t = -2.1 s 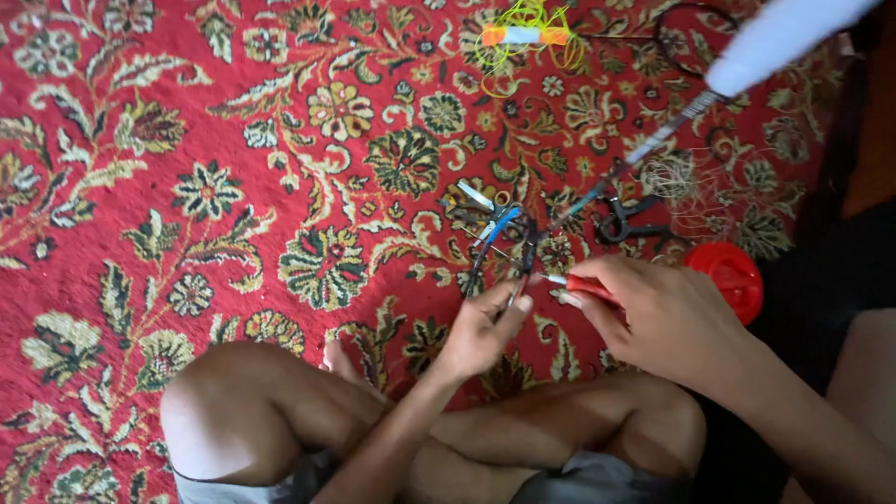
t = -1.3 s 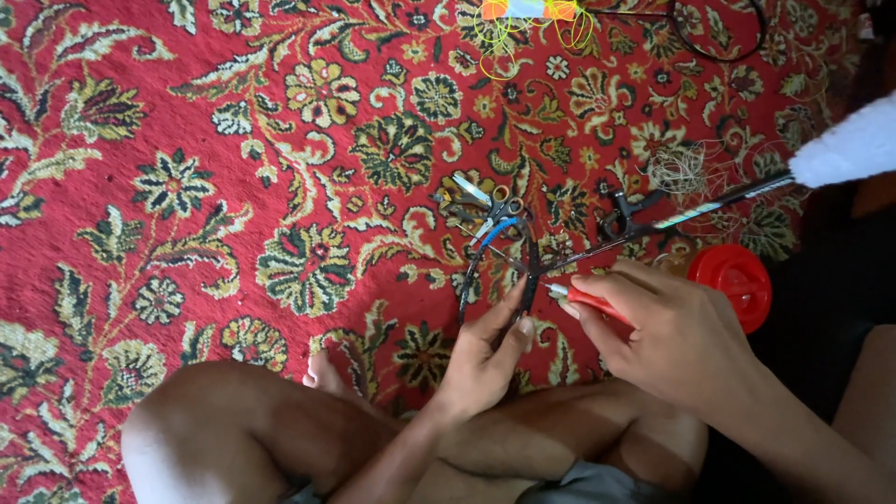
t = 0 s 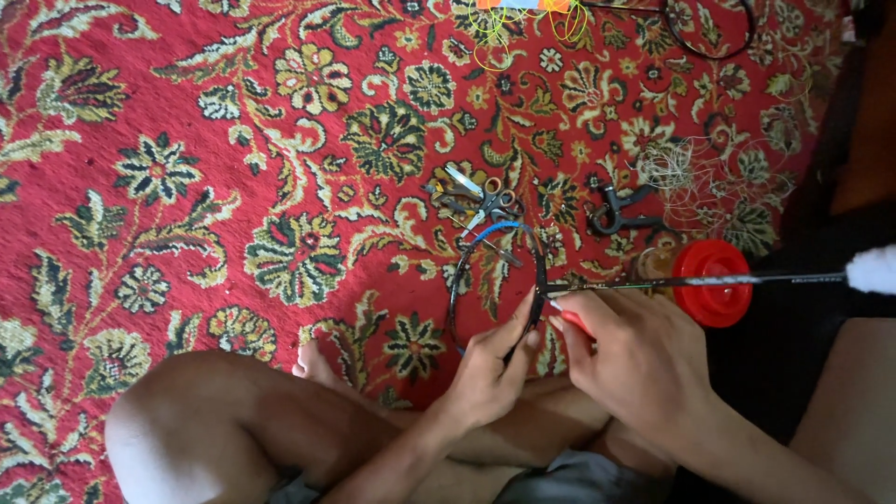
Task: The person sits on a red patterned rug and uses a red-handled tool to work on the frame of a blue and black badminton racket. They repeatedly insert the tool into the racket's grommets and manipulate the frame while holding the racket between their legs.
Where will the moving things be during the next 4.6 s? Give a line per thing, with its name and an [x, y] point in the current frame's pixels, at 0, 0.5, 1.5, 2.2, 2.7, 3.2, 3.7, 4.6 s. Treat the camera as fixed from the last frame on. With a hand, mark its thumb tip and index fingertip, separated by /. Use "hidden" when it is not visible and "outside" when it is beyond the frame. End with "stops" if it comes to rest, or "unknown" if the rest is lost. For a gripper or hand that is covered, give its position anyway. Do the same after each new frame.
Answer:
blue and black badminton racket with white grip: [585, 287] [585, 297] [574, 275] [584, 298] [586, 307] [579, 293] [569, 268] [581, 292]
red-handled awl tool: [574, 321] [564, 316] [580, 311] [564, 326] [554, 333] [548, 323] [582, 316] [559, 338]
left hand: [532, 340]/[530, 289] [531, 348]/[532, 297] [526, 331]/[530, 287] [536, 347]/[539, 301] [536, 354]/[534, 311] [526, 344]/[531, 300] [521, 327]/[528, 291] [534, 344]/[535, 300]
right hand: [571, 322]/[566, 308] [558, 321]/[581, 331] [569, 322]/[566, 296] [565, 335]/[562, 313] [564, 342]/[562, 339] [564, 334]/[553, 317] [571, 322]/[578, 303] [567, 335]/[567, 334]

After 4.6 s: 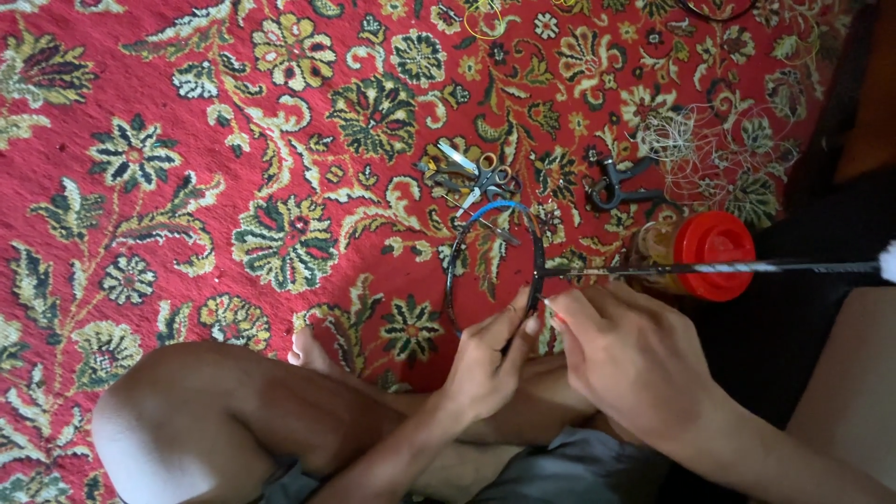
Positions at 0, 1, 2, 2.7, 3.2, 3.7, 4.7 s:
blue and black badminton racket with white grip: [580, 272] [575, 254] [578, 265] [575, 262] [576, 271] [572, 218] [491, 174]
red-handled awl tool: [557, 321] [590, 305] [575, 307] [564, 314] [565, 298] [566, 282] [539, 296]
left hand: [532, 326]/[532, 281] [526, 315]/[537, 284] [531, 321]/[534, 293] [529, 320]/[538, 288] [532, 326]/[540, 321] [525, 318]/[511, 330] [504, 285]/[520, 253]
right hand: [565, 317]/[566, 315] [576, 318]/[578, 290] [566, 317]/[567, 296] [558, 329]/[559, 302] [566, 330]/[564, 329] [560, 297]/[558, 269] [530, 301]/[523, 276]

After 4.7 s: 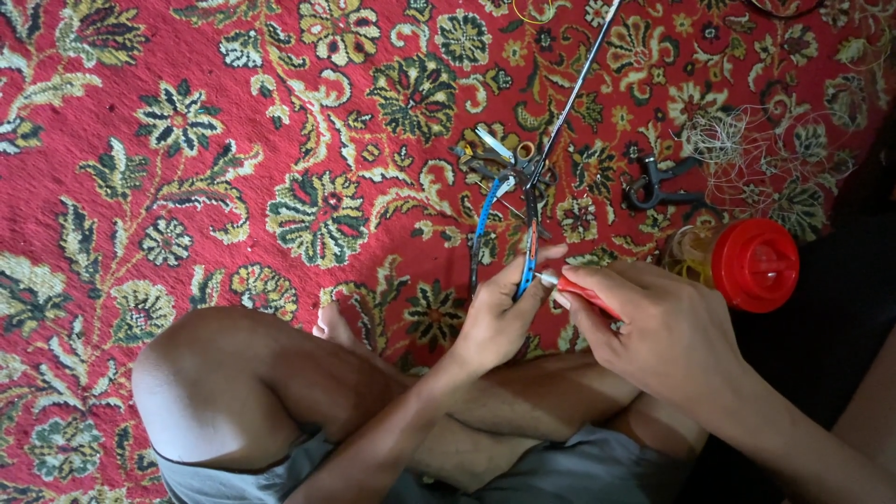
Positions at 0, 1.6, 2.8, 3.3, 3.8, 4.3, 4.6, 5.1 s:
blue and black badminton racket with white grip: [540, 164] [520, 145] [410, 254] outside outside outside outside outside
red-handled awl tool: [582, 293] [638, 292] hidden hidden [483, 445] outside outside outside
left hand: [544, 278]/[562, 248] [544, 274]/[562, 282] outside/[460, 395] outside outside outside/[352, 500] outside/[363, 503] outside
right hand: [573, 297]/[568, 271] [628, 306]/[639, 308] unknown

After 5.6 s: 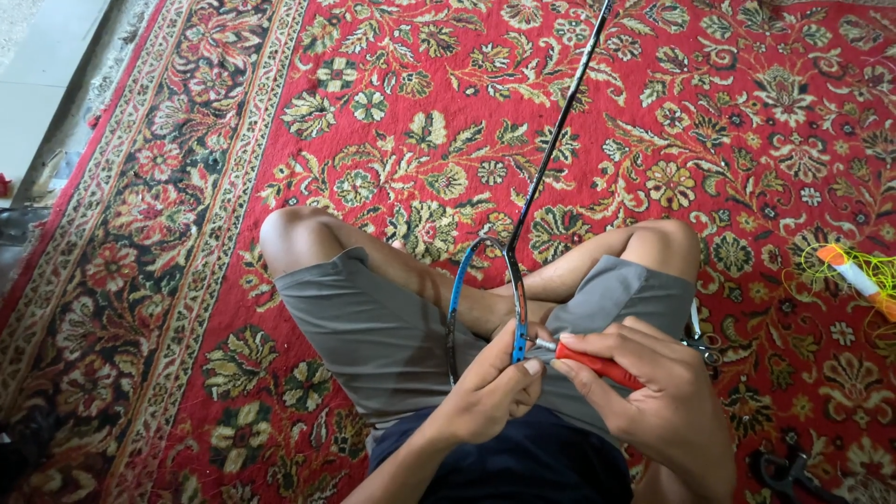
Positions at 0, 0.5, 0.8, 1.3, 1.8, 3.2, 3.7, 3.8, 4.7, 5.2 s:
blue and black badminton racket with white grip: [519, 224] [522, 246] [527, 248] [537, 240] [519, 225] [525, 235] [528, 234] [525, 224] [512, 215] [512, 214]
red-handled awl tool: [594, 364] [558, 387] [564, 387] [560, 366] [604, 389] hidden hidden hidden [585, 357] [581, 358]
left hand: [536, 360]/[548, 348] [565, 412]/[558, 347] [564, 418]/[551, 383] [545, 366]/[555, 376] [529, 361]/[546, 351] [545, 385]/[540, 370] [542, 366]/[553, 361] [535, 357]/[540, 357] [532, 340]/[544, 341] [531, 341]/[541, 342]
right hand: [560, 363]/[565, 349] [545, 384]/[544, 371] [550, 391]/[562, 384] [575, 373]/[562, 371] [577, 392]/[585, 349] [557, 390]/[544, 375] [569, 381]/[556, 374] [557, 362]/[557, 364] [556, 358]/[556, 346] [553, 357]/[555, 342]

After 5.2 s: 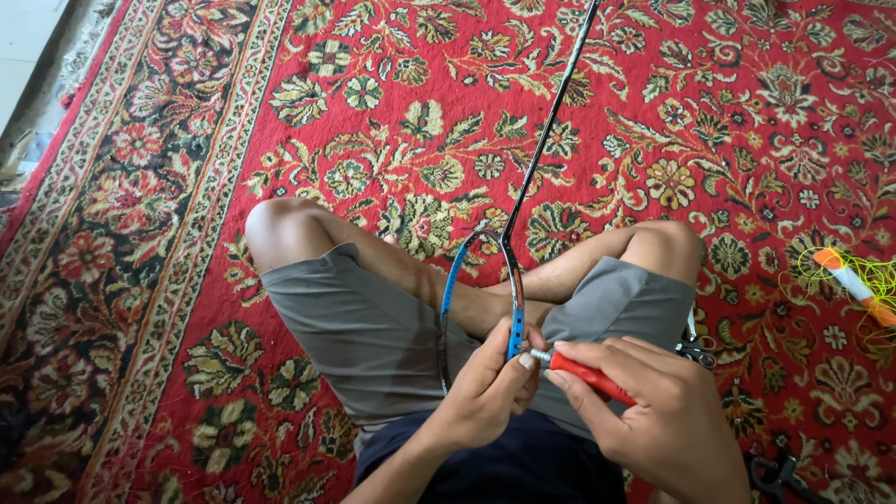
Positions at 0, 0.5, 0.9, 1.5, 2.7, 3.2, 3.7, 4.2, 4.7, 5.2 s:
blue and black badminton racket with white grip: [514, 216] [523, 223] [527, 229] [518, 208] [537, 222] [535, 225] [524, 206] [528, 204] [531, 211] [520, 214]
red-handled awl tool: [587, 375] [568, 387] [571, 380] [576, 368] [559, 382] [570, 375] [581, 368] [599, 373] [582, 382] [571, 386]
left hand: [531, 350]/[541, 351] [548, 365]/[547, 374] [551, 390]/[545, 373] [534, 348]/[542, 351] [559, 383]/[553, 367] [561, 388]/[559, 362] [537, 345]/[553, 346] [541, 344]/[558, 338] [556, 368]/[553, 359] [559, 398]/[543, 370]
right hand: [556, 373]/[559, 356] [549, 403]/[548, 362] [558, 397]/[541, 371] [562, 377]/[560, 348] [561, 391]/[548, 364] [567, 384]/[557, 388] [569, 378]/[559, 337] [569, 371]/[573, 360] [553, 384]/[557, 363] [549, 381]/[564, 388]

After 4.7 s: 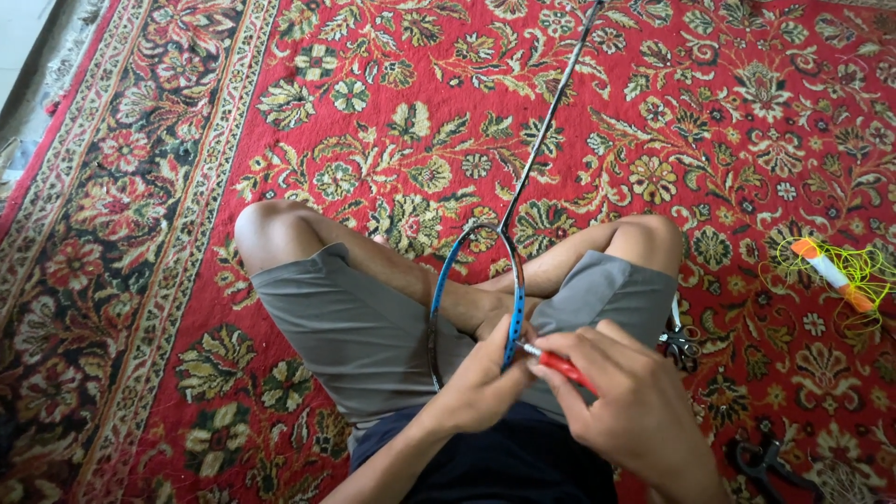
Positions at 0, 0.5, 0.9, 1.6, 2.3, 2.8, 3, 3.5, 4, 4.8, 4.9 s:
blue and black badminton racket with white grip: [511, 206] [501, 209] [500, 198] [495, 191] [508, 201] [505, 201] [505, 200] [493, 195] [500, 198] [501, 205] [501, 205]
red-handled awl tool: [561, 367] [554, 373] [556, 357] [570, 366] [537, 362] [550, 364] [556, 364] [570, 366] [563, 371] [558, 385] [556, 381]
left hand: [539, 357]/[536, 348] [543, 385]/[527, 359] [521, 343]/[535, 343] [517, 339]/[538, 322] [546, 371]/[528, 358] [543, 394]/[529, 354] [550, 389]/[531, 357] [509, 351]/[527, 334] [515, 354]/[532, 341] [544, 387]/[524, 362] [545, 390]/[524, 362]
right hand: [535, 370]/[537, 349] [532, 369]/[547, 375] [527, 353]/[536, 352] [541, 363]/[540, 348] [540, 373]/[527, 345] [545, 382]/[520, 359] [542, 382]/[521, 359] [550, 371]/[560, 350] [539, 369]/[539, 356] [528, 380]/[542, 381] [529, 380]/[545, 367]

